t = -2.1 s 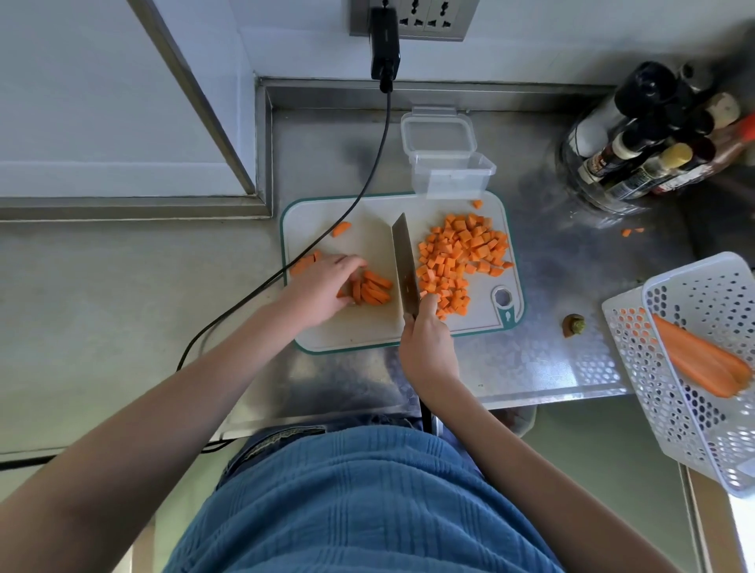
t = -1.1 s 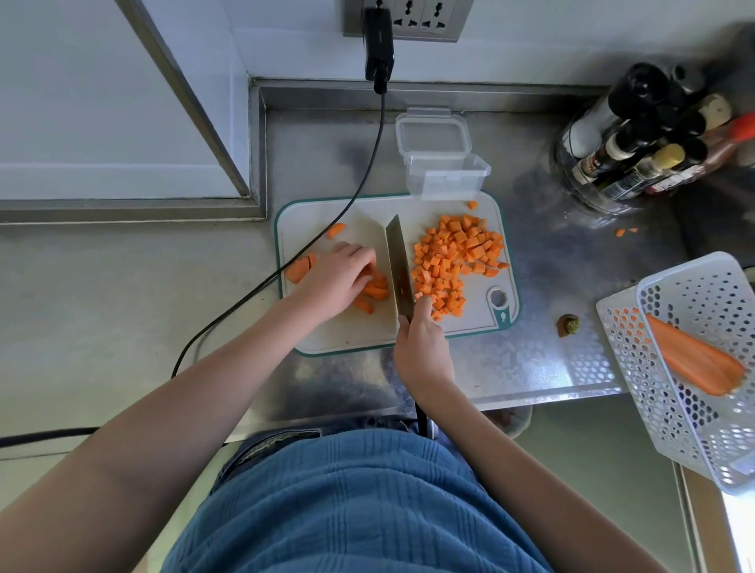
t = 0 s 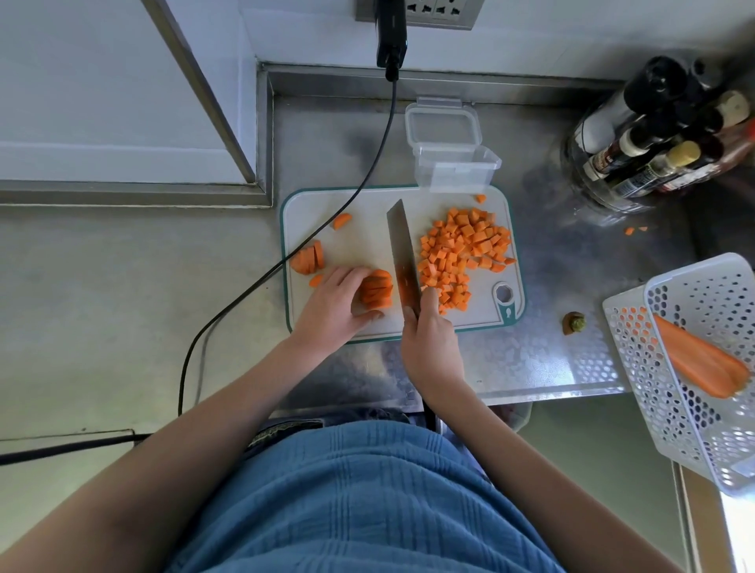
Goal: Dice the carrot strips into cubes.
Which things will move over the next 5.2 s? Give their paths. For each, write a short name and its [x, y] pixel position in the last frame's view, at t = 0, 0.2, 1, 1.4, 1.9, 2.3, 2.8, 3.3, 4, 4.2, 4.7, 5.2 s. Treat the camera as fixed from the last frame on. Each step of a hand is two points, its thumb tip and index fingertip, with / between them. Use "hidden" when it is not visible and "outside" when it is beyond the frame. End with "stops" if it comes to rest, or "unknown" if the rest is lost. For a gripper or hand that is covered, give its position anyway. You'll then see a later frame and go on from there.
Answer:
kitchen knife with black handle: [405, 265] [396, 266] [403, 266] [384, 265] [379, 266] [400, 263] [379, 263] [380, 264] [375, 268] [368, 268] [417, 261] [400, 285]
bunch of carrot strips: [375, 289] [374, 289] [372, 288] [370, 290] [370, 291] [369, 290] [370, 290] [369, 289] [365, 293] [364, 292] [400, 280] hidden
left hand: [379, 314]/[370, 274] [379, 306]/[373, 274] [373, 313]/[363, 270] [372, 306]/[362, 279] [370, 306]/[362, 281] [364, 309]/[352, 279] [364, 306]/[355, 287] [364, 306]/[354, 290] [362, 302]/[356, 292] [359, 304]/[354, 295] [389, 289]/[381, 287] [335, 310]/[337, 303]
right hand: [412, 309]/[414, 303] [401, 308]/[404, 298] [411, 311]/[413, 294] [392, 306]/[394, 304] [391, 315]/[388, 298] [405, 303]/[409, 291] [386, 308]/[385, 305] [399, 310]/[396, 296] [383, 315]/[386, 296] [385, 317]/[384, 290] [422, 298]/[429, 291] [412, 321]/[416, 316]

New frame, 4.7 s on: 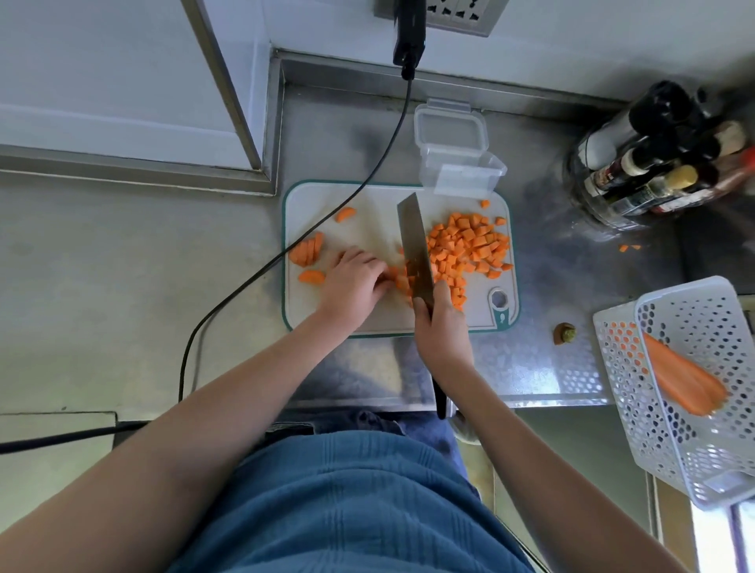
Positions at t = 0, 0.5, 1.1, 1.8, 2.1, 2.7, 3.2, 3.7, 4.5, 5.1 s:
kitchen knife with black handle: [418, 261] [399, 284] [462, 250] [467, 254] [459, 284] [469, 288] [449, 281] [431, 294] [414, 283] [410, 290]
pile of diced carrot: [465, 252] [457, 258] [488, 252] [470, 264] [469, 257] [477, 251] [467, 254] [463, 250] stops
half-moon carrot slice: [311, 276] [311, 276] [311, 276] [311, 276] [311, 276] [311, 276] [311, 276] [314, 277] [320, 277] [348, 249]
left hand: [387, 287]/[380, 284] [332, 304]/[335, 298] [439, 315]/[444, 265] [430, 287]/[427, 249] [447, 299]/[447, 289] [468, 275]/[471, 269] [380, 267]/[392, 246] [330, 236]/[351, 224] [309, 297]/[312, 277] [340, 253]/[322, 262]
right hand: [420, 298]/[427, 292] [408, 320]/[413, 316] [461, 288]/[458, 280] [492, 287]/[502, 283] [504, 312]/[505, 287] [503, 316]/[504, 280] [501, 314]/[503, 290] [475, 326]/[483, 309] [450, 324]/[456, 312] [439, 334]/[448, 325]

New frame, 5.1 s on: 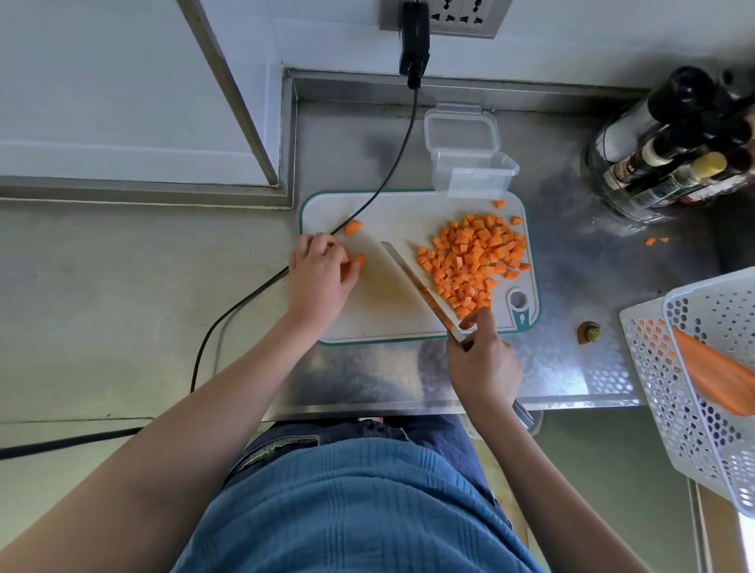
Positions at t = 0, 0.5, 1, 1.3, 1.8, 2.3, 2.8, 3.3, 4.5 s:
kitchen knife with black handle: [426, 294] [412, 272] [413, 272] [414, 271] [415, 272] [418, 271] [412, 274] [402, 251] [402, 251]
stack of carrot slices: [334, 258] [336, 258] [349, 266] [351, 268] [346, 274] [346, 268] [353, 263] [361, 265] [356, 274]
half-moon carrot slice: [359, 260] [363, 279] [363, 279] [363, 279] [363, 279] [363, 279] [363, 279] [363, 279] hidden
left hand: [356, 261]/[338, 271] [328, 274]/[336, 238] [345, 276]/[353, 251] [344, 280]/[342, 263] [343, 286]/[336, 272] [331, 281]/[347, 256] [353, 278]/[361, 237] [361, 278]/[359, 245] [351, 285]/[345, 263]
right hand: [457, 337]/[465, 327] [422, 313]/[421, 308] [421, 311]/[421, 308] [422, 311]/[422, 306] [423, 312]/[425, 306] [424, 310]/[428, 304] [428, 285]/[439, 305] [366, 277]/[358, 247] [383, 269]/[381, 281]

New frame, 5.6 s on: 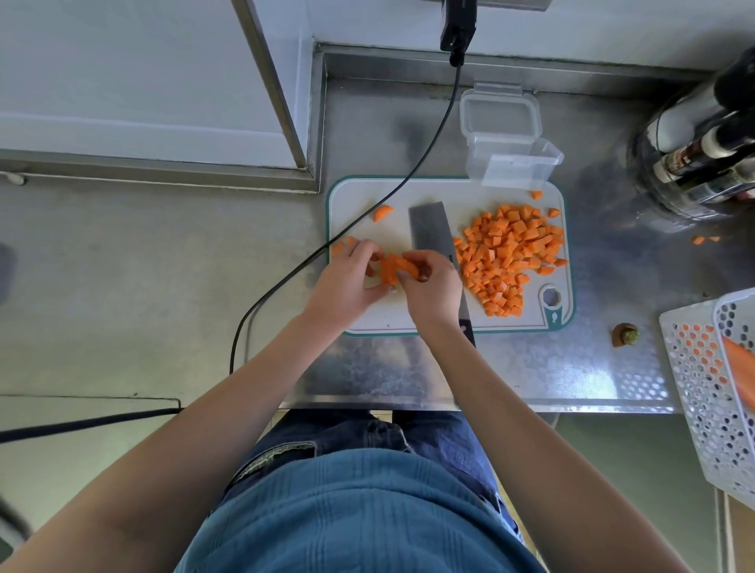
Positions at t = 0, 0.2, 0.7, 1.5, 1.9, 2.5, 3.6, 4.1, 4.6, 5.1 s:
kitchen knife with black handle: [434, 240] [434, 240] [434, 240] [434, 240] [437, 269] [445, 279] [412, 280] [404, 277] [424, 282] [429, 279]
stack of carrot slices: [390, 268] [392, 266] [402, 275] [403, 272] [404, 278] [396, 291] [402, 289] [400, 291] [410, 288] [407, 290]
left hand: [390, 286]/[378, 257] [396, 284]/[386, 252] [403, 284]/[397, 254] [403, 279]/[406, 262] [401, 286]/[402, 251] [369, 330]/[362, 283] [389, 273]/[382, 287] [385, 279]/[387, 291] [393, 274]/[393, 292] [390, 295]/[395, 276]
right hand: [402, 269]/[406, 254] [411, 268]/[416, 259] [414, 265]/[419, 266] [435, 250]/[444, 257] [442, 319]/[467, 310] [457, 325]/[457, 320] [425, 338]/[423, 326] [423, 349]/[422, 324] [433, 336]/[435, 328] [433, 331]/[435, 328]

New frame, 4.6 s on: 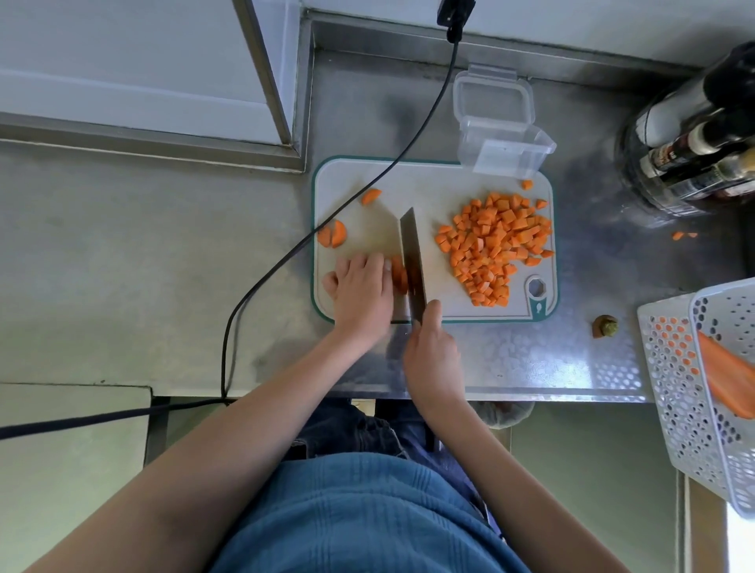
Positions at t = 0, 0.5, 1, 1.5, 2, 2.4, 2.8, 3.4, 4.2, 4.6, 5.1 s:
kitchen knife with black handle: [413, 269] [418, 266] [414, 265] [425, 266] [425, 271] [422, 272] [419, 266] [384, 260] [414, 266] [418, 265] [467, 261]
stack of carrot slices: [398, 275] [394, 277] [398, 277] [395, 278] [398, 279] [399, 281] [396, 277] [376, 278] [388, 278] [394, 276] [413, 270]
left hand: [381, 261]/[380, 279] [377, 282]/[382, 263] [393, 280]/[393, 255] [402, 306]/[394, 252] [402, 294]/[404, 261] [406, 297]/[401, 266] [398, 291]/[395, 267] [370, 273]/[380, 282] [376, 281]/[387, 278] [383, 273]/[388, 270] [411, 282]/[415, 268]
right hand: [420, 325]/[422, 317] [420, 320]/[422, 317] [420, 321]/[420, 316] [424, 319]/[425, 319] [424, 319]/[428, 321] [418, 321]/[422, 323] [417, 323]/[419, 321] [398, 330]/[393, 313] [416, 326]/[412, 318] [419, 323]/[419, 317] [461, 306]/[462, 301]

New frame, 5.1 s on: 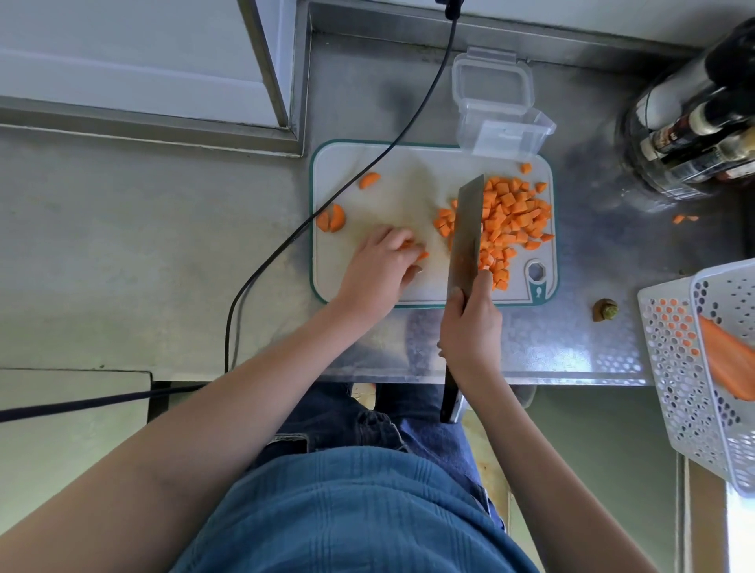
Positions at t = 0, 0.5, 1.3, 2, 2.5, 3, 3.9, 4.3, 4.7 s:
kitchen knife with black handle: [466, 242] [442, 242] [421, 234] [401, 232] [391, 230] [418, 222] [460, 244] [439, 245] [448, 240]
stack of carrot slices: [412, 254] [389, 258] [391, 259] [384, 260] [384, 256] [394, 257] [406, 258] [403, 265] [402, 263]
left hand: [410, 266]/[414, 252] [365, 255]/[380, 236] [394, 271]/[389, 247] [370, 257]/[365, 284] [368, 261]/[364, 288] [379, 260]/[369, 293] [409, 272]/[407, 248] [400, 283]/[395, 252] [402, 259]/[392, 228]
right hand: [460, 288]/[461, 283] [445, 293]/[445, 293] [432, 284]/[431, 279] [406, 280]/[406, 281] [397, 300]/[395, 281] [422, 277]/[427, 280] [458, 288]/[463, 289] [445, 297]/[445, 291] [449, 292]/[451, 291]

